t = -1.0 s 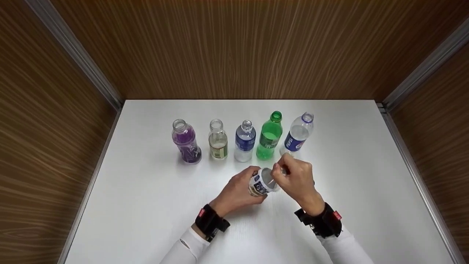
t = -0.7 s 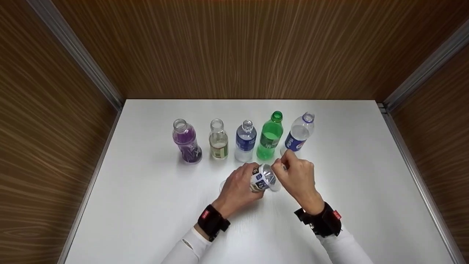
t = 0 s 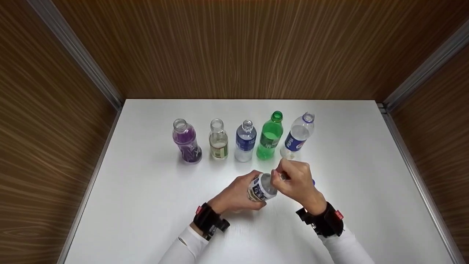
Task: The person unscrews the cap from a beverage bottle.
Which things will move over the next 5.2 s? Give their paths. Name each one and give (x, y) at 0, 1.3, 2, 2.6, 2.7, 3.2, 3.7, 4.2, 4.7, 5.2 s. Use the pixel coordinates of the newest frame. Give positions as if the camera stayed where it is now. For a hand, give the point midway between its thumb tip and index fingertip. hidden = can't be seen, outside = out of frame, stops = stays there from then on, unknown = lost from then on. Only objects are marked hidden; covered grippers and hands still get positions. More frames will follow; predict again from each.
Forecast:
clear plastic bottle with black and white label: (259, 189) (257, 184) (254, 179) (254, 180) (254, 180) (254, 180) (252, 178) (254, 180) (251, 179) (248, 177)
white bottle cap with dark logo: hidden (281, 169) (277, 167) (277, 168) (278, 168) (279, 169) (276, 168) (280, 170) (286, 168) (309, 168)
left hand: (270, 189) (265, 181) (259, 176) (259, 177) (259, 177) (259, 177) (258, 176) (259, 177) (255, 176) (253, 173)
right hand: (282, 171) (276, 165) (275, 164) (276, 166) (275, 166) (277, 166) (276, 168) (277, 168) (284, 166) (309, 167)

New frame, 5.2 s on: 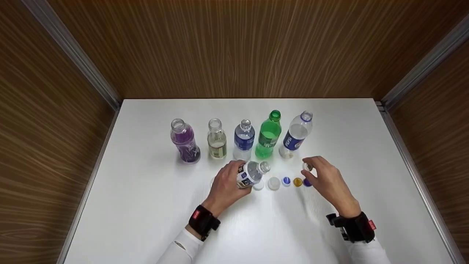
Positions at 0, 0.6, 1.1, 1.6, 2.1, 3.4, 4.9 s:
clear plastic bottle with black and white label: (247, 176) (242, 175) (242, 175) (242, 175) (248, 172) (259, 174) (331, 143)
white bottle cap with dark logo: (307, 166) (321, 175) (320, 178) (321, 179) hidden (320, 180) (320, 180)
left hand: (251, 172) (248, 171) (247, 171) (248, 172) (256, 171) (269, 168) (238, 166)
right hand: (307, 166) (322, 173) (322, 177) (322, 177) (309, 165) (262, 176) (331, 144)

